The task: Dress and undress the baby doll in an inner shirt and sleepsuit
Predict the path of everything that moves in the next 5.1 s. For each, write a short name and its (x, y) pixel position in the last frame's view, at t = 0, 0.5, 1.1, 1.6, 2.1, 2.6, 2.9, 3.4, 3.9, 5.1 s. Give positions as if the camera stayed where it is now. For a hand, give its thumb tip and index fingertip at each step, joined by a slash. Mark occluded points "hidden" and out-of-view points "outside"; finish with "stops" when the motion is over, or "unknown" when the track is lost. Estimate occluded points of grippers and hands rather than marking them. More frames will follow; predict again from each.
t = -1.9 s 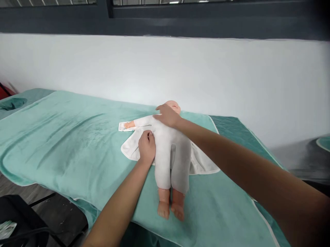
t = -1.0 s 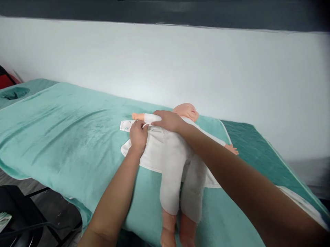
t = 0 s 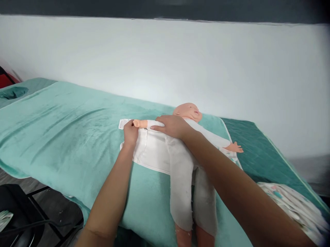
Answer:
baby doll: (188, 152) (189, 153) (186, 153) (188, 152) (186, 150) (176, 150) stops
white printed baby shirt: (160, 150) (160, 150) (159, 151) (159, 148) (155, 146) (153, 143) (160, 144) (167, 134) (166, 137) (169, 137)
left hand: (139, 124)/(141, 123) (138, 119)/(139, 124) (154, 125)/(153, 130) (147, 124)/(148, 125) (158, 129)/(157, 126) (160, 127)/(157, 123) (163, 136)/(164, 130) (182, 156)/(192, 146) (160, 131)/(164, 129) (175, 138)/(181, 132)
right hand: (152, 127)/(157, 126) (154, 128)/(161, 126) (154, 128)/(160, 128) (190, 123)/(190, 119) (209, 138)/(207, 133) (195, 143)/(192, 130) (194, 144)/(192, 130) (190, 145)/(190, 128) (190, 144)/(189, 130) (193, 143)/(191, 132)

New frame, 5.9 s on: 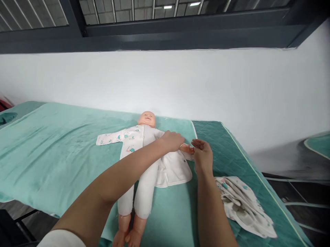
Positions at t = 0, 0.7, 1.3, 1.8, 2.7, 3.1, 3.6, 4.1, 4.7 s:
white printed baby shirt: (144, 145) (146, 149) (152, 151) (148, 149) (142, 148) (141, 150) (141, 150) (141, 151) (135, 152)
left hand: (177, 145)/(178, 145) (167, 138)/(172, 136) (165, 139)/(167, 138) (172, 143)/(171, 135) (135, 126)/(139, 127) (117, 165)/(122, 160) (122, 177)/(124, 171) (117, 173)/(117, 175) (113, 178)/(118, 174)
right hand: (193, 148)/(194, 141) (182, 146)/(185, 150) (210, 141)/(209, 146) (184, 151)/(177, 140) (167, 171)/(158, 155) (161, 167)/(159, 154) (160, 174)/(166, 169) (164, 176)/(167, 175) (141, 173)/(135, 163)

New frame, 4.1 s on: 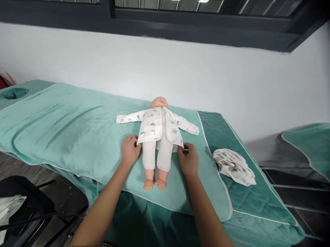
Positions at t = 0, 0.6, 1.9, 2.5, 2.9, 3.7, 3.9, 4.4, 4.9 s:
left hand: (138, 143)/(139, 144) (135, 146)/(140, 143) (150, 119)/(149, 117) (127, 109)/(129, 109) (125, 111)/(123, 108) (130, 113)/(131, 108) (135, 115)/(135, 110) (136, 132)/(136, 127) (143, 142)/(142, 134)
right hand: (179, 146)/(181, 146) (164, 139)/(159, 132) unknown

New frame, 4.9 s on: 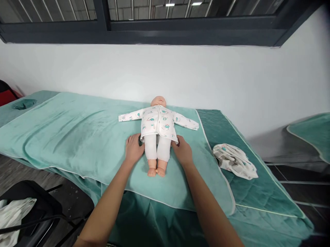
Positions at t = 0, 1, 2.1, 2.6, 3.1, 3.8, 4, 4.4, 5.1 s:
white printed baby pants: (234, 161) (234, 161) (223, 154) (211, 146) (155, 173) (142, 173) (152, 184) (152, 176) (155, 163)
left hand: (143, 142)/(142, 134) (140, 138)/(139, 133) (161, 171)/(164, 166) (159, 160)/(160, 146) (143, 138)/(151, 132) (115, 115)/(112, 99) (160, 158)/(163, 146) (156, 140)/(154, 137) (163, 130)/(163, 126)
right hand: (172, 141)/(173, 137) (176, 142)/(177, 135) (222, 153)/(221, 146) (211, 136)/(207, 135) (189, 136)/(181, 144) (208, 139)/(169, 131) (191, 134)/(164, 124) (169, 144)/(165, 150) (167, 122)/(162, 131)

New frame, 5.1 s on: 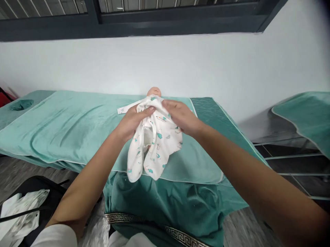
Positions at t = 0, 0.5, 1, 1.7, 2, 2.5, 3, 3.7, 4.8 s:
white printed baby pants: (154, 139) (155, 135) (155, 133) (157, 129) (153, 142) (156, 155) (156, 147) (156, 137) (152, 133)
left hand: (158, 110)/(158, 110) (163, 122)/(165, 118) (160, 123)/(161, 120) (162, 120)/(164, 117) (162, 128)/(161, 128) (166, 148)/(164, 149) (163, 141)/(164, 136) (156, 127)/(156, 123) (149, 120)/(149, 120)
right hand: (161, 103)/(158, 114) (168, 98)/(157, 108) (168, 98)/(157, 104) (169, 107)/(163, 104) (163, 139)/(158, 134) (165, 148)/(162, 142) (172, 137)/(170, 133) (171, 129)/(172, 125) (151, 125)/(150, 123)

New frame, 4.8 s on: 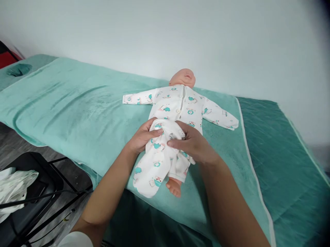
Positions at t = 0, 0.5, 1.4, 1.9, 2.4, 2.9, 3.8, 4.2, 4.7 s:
white printed baby pants: (162, 152) (161, 150) (166, 170) (172, 189) (165, 184) (163, 175) (161, 154) stops
left hand: (164, 130)/(163, 126) (166, 138)/(166, 128) (163, 160)/(159, 158) (162, 198)/(160, 195) (146, 182)/(147, 186) (143, 158)/(143, 159) (148, 129)/(148, 127) (150, 153)/(145, 158) (149, 140)/(146, 145)
right hand: (165, 141)/(164, 132) (168, 133)/(165, 126) (165, 151)/(165, 149) (168, 158)/(167, 160) (163, 161)/(166, 162) (163, 162)/(171, 159) (163, 145)/(163, 134) (162, 154)/(160, 139) (169, 149)/(158, 138)

